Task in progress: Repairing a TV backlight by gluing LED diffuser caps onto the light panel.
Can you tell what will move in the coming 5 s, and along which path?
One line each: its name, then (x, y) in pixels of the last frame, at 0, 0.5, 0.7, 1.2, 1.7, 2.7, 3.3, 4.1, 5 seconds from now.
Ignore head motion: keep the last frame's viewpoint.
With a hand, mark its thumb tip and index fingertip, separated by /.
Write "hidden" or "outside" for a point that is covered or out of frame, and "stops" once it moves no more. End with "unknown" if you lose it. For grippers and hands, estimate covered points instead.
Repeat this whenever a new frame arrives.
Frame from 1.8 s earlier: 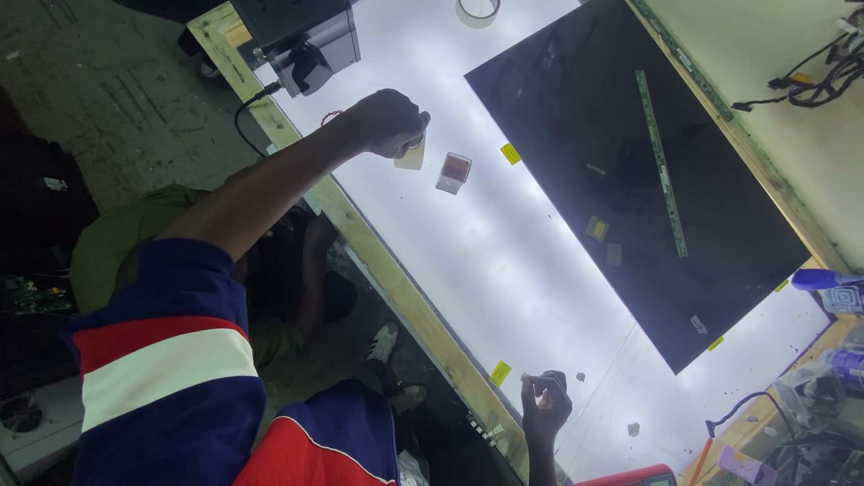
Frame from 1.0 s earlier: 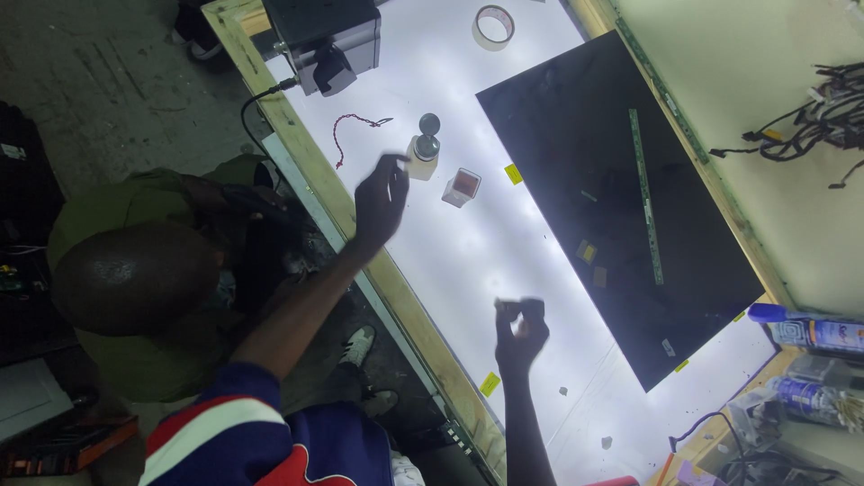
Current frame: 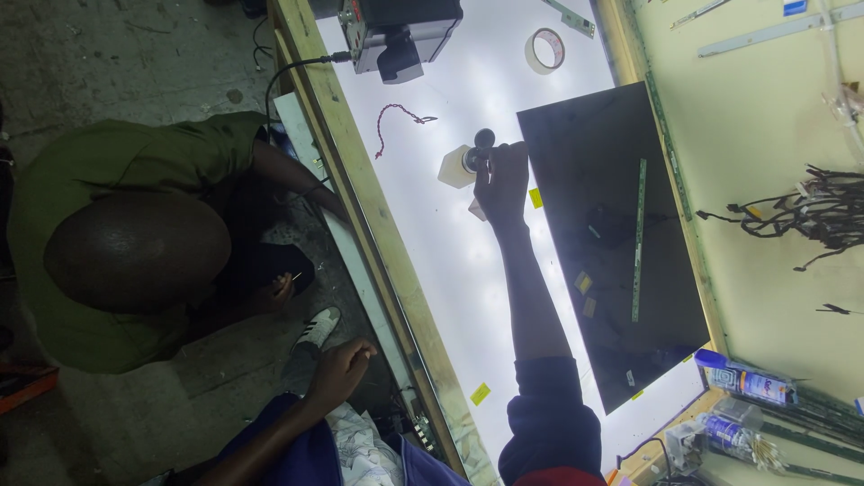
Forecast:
small white cotton wad: (487, 153) (485, 152) (483, 152) (512, 280) (502, 410) (492, 401) stops
left hand: (367, 352)/(376, 356) (361, 356)/(370, 359) (359, 358)/(369, 360) (425, 384)/(422, 387) (453, 396)/(484, 392) (465, 396)/(491, 391) stops
right hand: (485, 160)/(484, 161) (482, 158)/(486, 166) (480, 157)/(486, 166) (513, 279)/(515, 286) (500, 406)/(503, 411) (494, 401)/(494, 409) (498, 399)/(500, 406) stops

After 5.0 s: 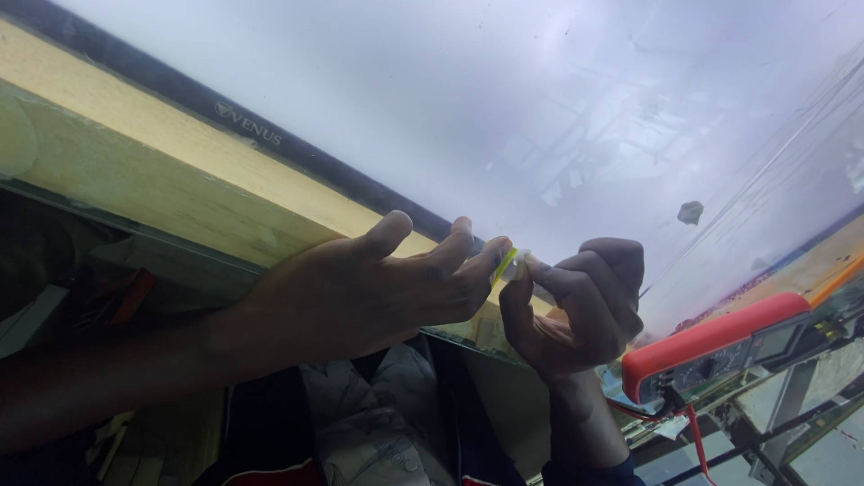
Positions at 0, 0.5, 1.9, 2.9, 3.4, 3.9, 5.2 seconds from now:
small white cotton wad: (522, 258) (518, 265) (505, 273) (522, 284) (508, 283) (499, 286) (507, 279)
left hand: (436, 292)/(504, 256) (436, 294)/(496, 256) (425, 296)/(496, 269) (423, 292)/(489, 269) (427, 294)/(506, 280) (423, 288)/(500, 284) (424, 293)/(493, 284)
right hand: (529, 261)/(534, 282) (523, 268)/(527, 287) (504, 268)/(516, 290) (531, 288)/(536, 304) (516, 288)/(517, 307) (502, 293)/(507, 309) (518, 282)/(516, 302)

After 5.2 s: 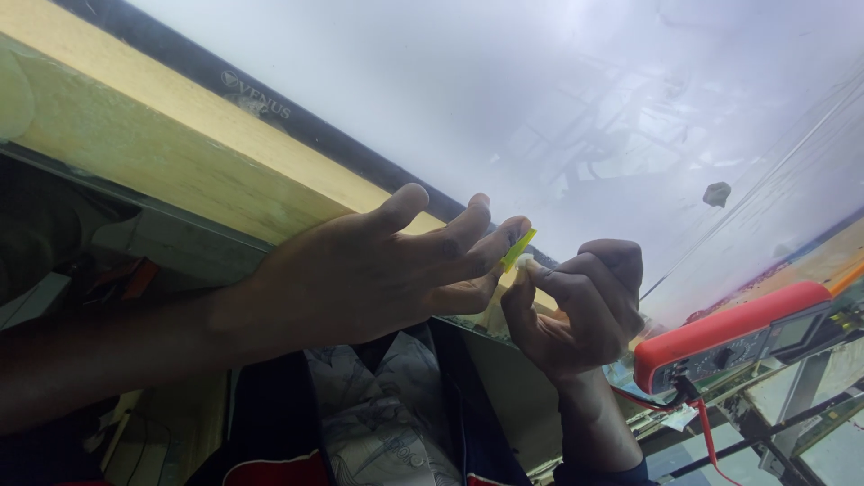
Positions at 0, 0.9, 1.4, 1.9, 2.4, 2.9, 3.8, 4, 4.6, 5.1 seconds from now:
small white cotton wad: (524, 261) (508, 275) (528, 258) (534, 255) (542, 239) (539, 234) (577, 252) (580, 258) (590, 235) (335, 274)
small yellow flexible film strip: (518, 247) (513, 249) (512, 251) (510, 252) (516, 252) (514, 251) (506, 260) (491, 248) (446, 275) (191, 364)
left hand: (437, 275)/(510, 265) (435, 279)/(521, 273) (430, 276)/(499, 257) (429, 279)/(509, 268) (437, 277)/(470, 254) (436, 283)/(487, 255) (508, 277)/(452, 238) (499, 260)/(458, 235) (431, 292)/(410, 291) (163, 381)/(165, 401)
right hand: (535, 264)/(533, 284) (512, 281)/(517, 292) (534, 258)/(544, 274) (538, 254)/(548, 278) (550, 238)/(556, 271) (551, 231)/(552, 267) (580, 248)/(596, 284) (583, 257)/(591, 286) (594, 231)/(602, 244) (326, 300)/(346, 287)

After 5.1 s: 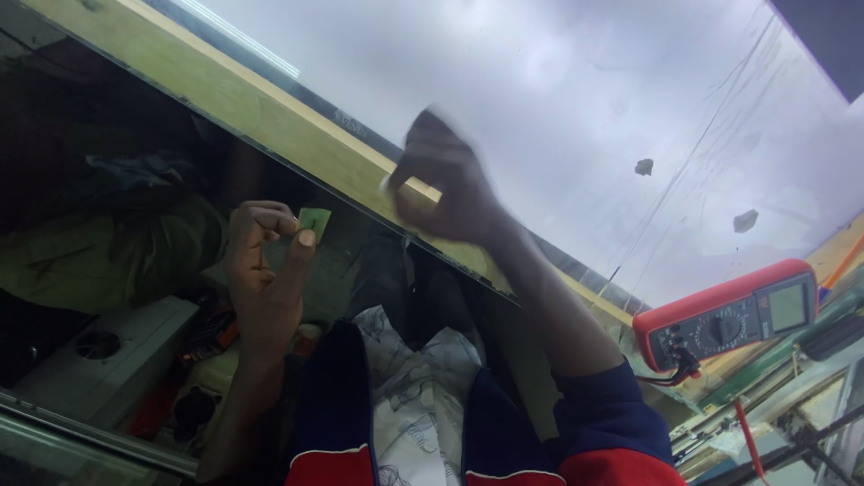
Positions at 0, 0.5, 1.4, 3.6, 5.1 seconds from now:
small white cotton wad: (386, 185) (410, 252) (471, 272) hidden (503, 211)
small yellow flexible film strip: (313, 224) (304, 220) (451, 174) hidden (493, 186)
left hand: (301, 227)/(299, 244) (290, 232)/(288, 230) (438, 179)/(422, 188) (519, 262)/(492, 208) (473, 184)/(463, 192)
right hand: (380, 195)/(392, 197) (413, 250)/(422, 266) (476, 270)/(480, 281) (405, 241)/(422, 239) (510, 212)/(512, 222)

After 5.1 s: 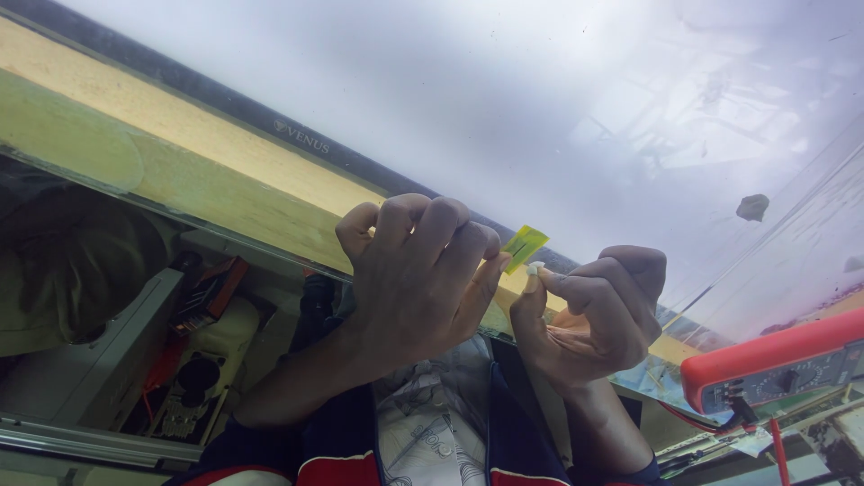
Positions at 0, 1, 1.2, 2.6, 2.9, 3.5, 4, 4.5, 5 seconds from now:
small white cotton wad: (535, 269) (521, 271) (515, 273) hidden hidden (417, 10) (525, 276) (522, 269) (527, 252)
small yellow flexible film strip: (524, 247) (526, 251) (527, 249) (517, 266) (509, 269) (518, 251) (526, 245) (525, 234) (536, 223)
left hand: (495, 245)/(480, 253) (503, 242)/(482, 258) (504, 243)/(483, 257) (512, 273)/(477, 271) (504, 271)/(469, 276) (494, 257)/(484, 251) (502, 242)/(479, 259) (501, 234)/(479, 253) (508, 218)/(483, 243)
right hand: (543, 270)/(547, 289) (523, 273)/(526, 289) (517, 272)/(517, 284) unknown

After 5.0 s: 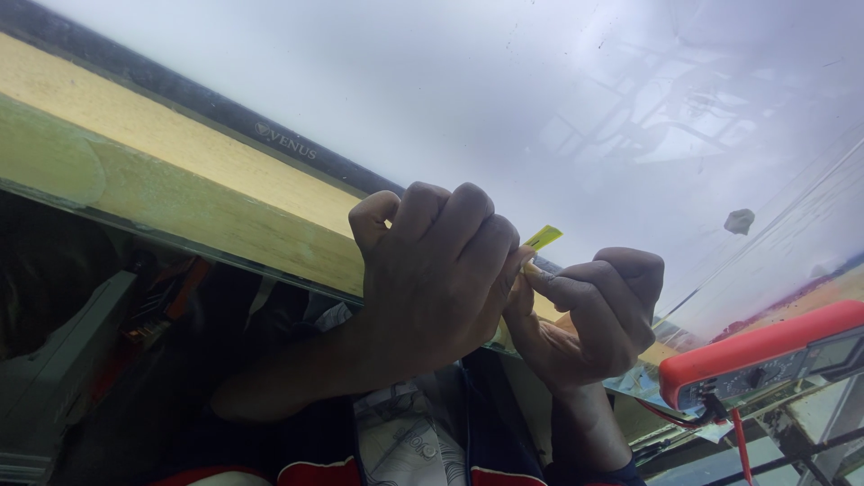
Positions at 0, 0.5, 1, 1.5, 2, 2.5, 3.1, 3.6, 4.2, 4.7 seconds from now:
small white cotton wad: (525, 266) (527, 276) (530, 272) (530, 264) (527, 262) (536, 259) (549, 256) (555, 252) (566, 251) (571, 251)
left hand: (512, 234)/(485, 260) (515, 233)/(482, 263) (504, 230)/(482, 265) (509, 231)/(485, 263) (504, 232)/(482, 265) (517, 232)/(487, 264) (517, 231)/(498, 262) (513, 234)/(497, 266) (512, 235)/(497, 267) (517, 239)/(503, 270)
right hand: (527, 257)/(531, 282) (541, 277)/(534, 293) (541, 269)/(535, 288) (536, 258)/(536, 280) (528, 262)/(533, 279) (544, 255)/(543, 275) (558, 253)/(560, 277) (565, 249)/(564, 274) (577, 253)/(575, 278) (581, 253)/(582, 290)

